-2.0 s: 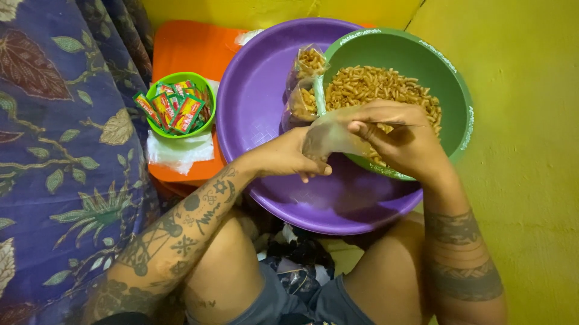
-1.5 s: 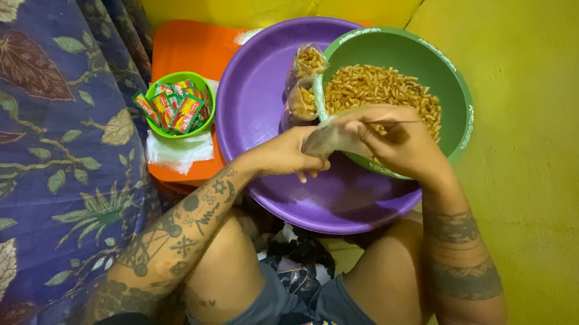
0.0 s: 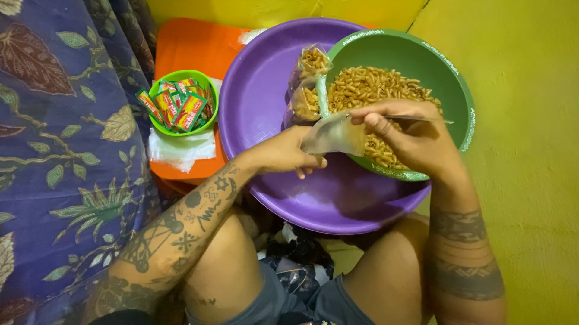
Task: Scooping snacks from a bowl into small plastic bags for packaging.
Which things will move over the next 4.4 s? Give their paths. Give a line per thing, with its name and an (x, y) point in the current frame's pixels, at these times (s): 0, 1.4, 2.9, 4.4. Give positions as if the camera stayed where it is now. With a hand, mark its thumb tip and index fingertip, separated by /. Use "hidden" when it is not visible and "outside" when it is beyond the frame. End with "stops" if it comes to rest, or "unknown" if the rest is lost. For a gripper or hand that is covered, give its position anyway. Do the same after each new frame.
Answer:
small clear plastic bag: (333, 136) (241, 55) (329, 126) (319, 115)
metal spoon: (398, 117) (411, 103) (427, 84) (363, 124)
left hand: (326, 164)/(329, 152) (272, 87)/(264, 89) (325, 155)/(323, 149) (330, 146)/(331, 132)
right hand: (365, 117)/(351, 114) (407, 97)/(395, 108) (419, 74)/(397, 93) (338, 127)/(341, 119)

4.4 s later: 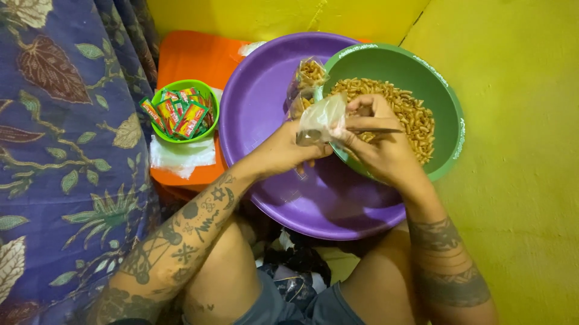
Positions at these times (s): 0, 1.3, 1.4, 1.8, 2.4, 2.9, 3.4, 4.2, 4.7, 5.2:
small clear plastic bag: (318, 123) (329, 142) (326, 145) (328, 144) (325, 146) (323, 150) (310, 138) (226, 69) (262, 85) (308, 127)
metal spoon: (360, 131) (379, 128) (367, 136) (381, 129) (379, 129) (362, 140) (423, 94) (398, 115) (410, 110) (421, 94)
left hand: (329, 152)/(329, 140) (330, 163)/(330, 144) (331, 159)/(334, 135) (329, 164)/(331, 148) (328, 166)/(330, 145) (325, 169)/(329, 149) (309, 158)/(317, 140) (263, 96)/(254, 96) (288, 131)/(283, 109) (302, 163)/(304, 155)
right hand: (337, 134)/(339, 126) (352, 131)/(348, 128) (342, 138)/(336, 136) (351, 130)/(344, 125) (349, 130)/(345, 126) (331, 146)/(328, 140) (416, 92)/(400, 90) (387, 113)/(384, 119) (404, 104)/(394, 113) (410, 90)/(399, 100)

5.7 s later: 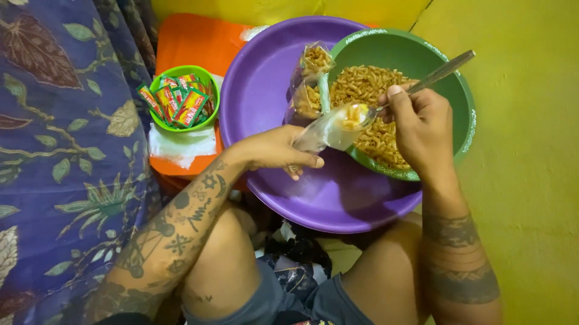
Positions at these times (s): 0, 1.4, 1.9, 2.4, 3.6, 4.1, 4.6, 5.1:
small clear plastic bag: (327, 132) (347, 150) (328, 147) (326, 156) (318, 154) (319, 152) (325, 144) (362, 107)
metal spoon: (412, 88) (398, 149) (366, 147) (366, 157) (362, 151) (364, 154) (368, 147) (416, 111)
left hand: (321, 164)/(319, 154) (338, 163)/(327, 142) (305, 118)/(311, 122) (303, 127)/(306, 129) (291, 128)/(300, 137) (291, 128)/(301, 135) (298, 123)/(305, 128) (336, 76)/(336, 83)
right hand: (395, 87)/(380, 101) (370, 149)/(369, 143) (339, 147)/(345, 147) (341, 160)/(345, 164) (340, 153)/(337, 144) (339, 155)/(333, 146) (353, 149)/(348, 142) (419, 114)/(416, 104)

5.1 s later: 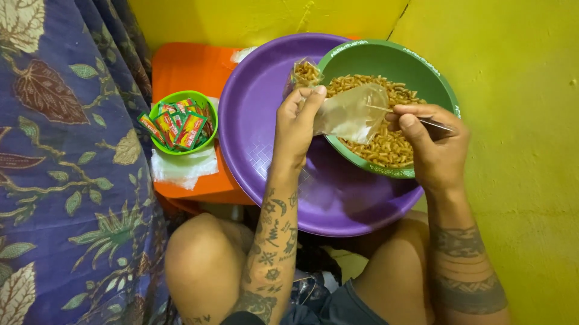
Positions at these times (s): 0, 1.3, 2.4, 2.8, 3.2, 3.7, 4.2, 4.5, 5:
small clear plastic bag: (348, 114) (312, 149) (316, 147) (317, 149) (319, 145) (319, 147) stops
metal spoon: (398, 113) (353, 148) (359, 144) (358, 147) (371, 138) (371, 137) (368, 141) (356, 151) (355, 151)
left hand: (321, 88)/(322, 95) (288, 122)/(293, 130) (291, 119)/(300, 130) (295, 122)/(299, 124) (290, 123)/(294, 123) (290, 124)/(295, 124) (290, 123)/(295, 125) (294, 123)/(300, 125) (296, 124)/(302, 127)
right hand: (401, 116)/(397, 106) (339, 151)/(334, 143) (342, 148)/(338, 139) (340, 153)/(336, 143) (356, 141)/(351, 130) (356, 139)/(352, 131) (353, 143)/(348, 133) (337, 157)/(332, 148) (337, 156)/(333, 149)

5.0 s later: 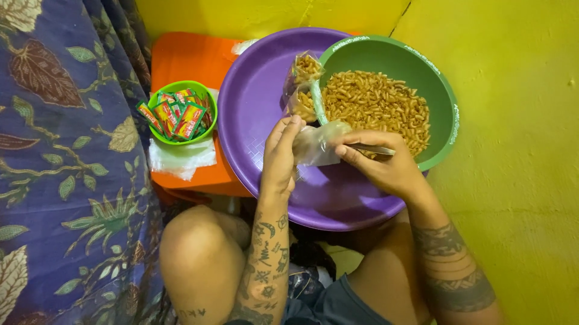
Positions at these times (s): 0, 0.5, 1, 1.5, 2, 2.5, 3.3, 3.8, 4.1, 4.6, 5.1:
small clear plastic bag: (318, 144) (318, 145) (318, 144) (318, 146) (321, 135) (324, 134) (325, 137) (324, 142) (324, 143) (345, 118) (303, 53)
metal spoon: (356, 146) (356, 147) (356, 146) (357, 147) (361, 140) (380, 133) (372, 139) (372, 140) (370, 144) (411, 139) (464, 91)
left hand: (297, 117)/(303, 121) (293, 116)/(301, 123) (295, 116)/(302, 123) (292, 117)/(301, 124) (291, 116)/(299, 123) (296, 119)/(293, 118) (295, 122)/(305, 121) (297, 121)/(307, 122) (299, 120)/(311, 124) (320, 81)/(332, 88) (293, 35)/(306, 38)
right hand: (337, 151)/(334, 143) (337, 150)/(333, 143) (338, 149)/(333, 144) (337, 149)/(330, 144) (342, 139)/(336, 125) (359, 133)/(348, 123) (353, 141)/(343, 133) (350, 144)/(341, 133) (347, 146)/(338, 136) (383, 130)/(373, 115) (479, 94)/(463, 80)

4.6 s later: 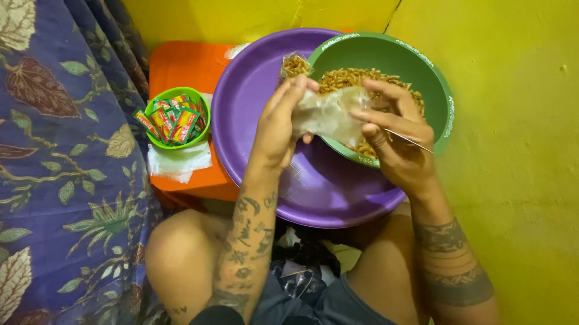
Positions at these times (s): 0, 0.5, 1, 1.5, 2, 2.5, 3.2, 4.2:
small clear plastic bag: (327, 115) (286, 53) (236, 51) (206, 62) (295, 110) (304, 124) (303, 139) (303, 150)
metal spoon: (391, 132) (444, 81) (386, 74) (388, 87) (394, 93) (385, 98) (332, 128) (333, 139)
left hand: (301, 79)/(315, 86) (273, 36)/(287, 38) (231, 39)/(251, 36) (195, 57)/(221, 58) (271, 93)/(280, 103) (272, 111)/(286, 118) (285, 111)/(293, 120) (298, 117)/(305, 132)
right hand: (362, 124)/(353, 110) (458, 83)/(443, 71) (386, 67)/(380, 71) (388, 80)/(379, 89) (395, 83)/(385, 85) (382, 86)/(372, 84) (313, 129)/(304, 127) (310, 141)/(304, 137)

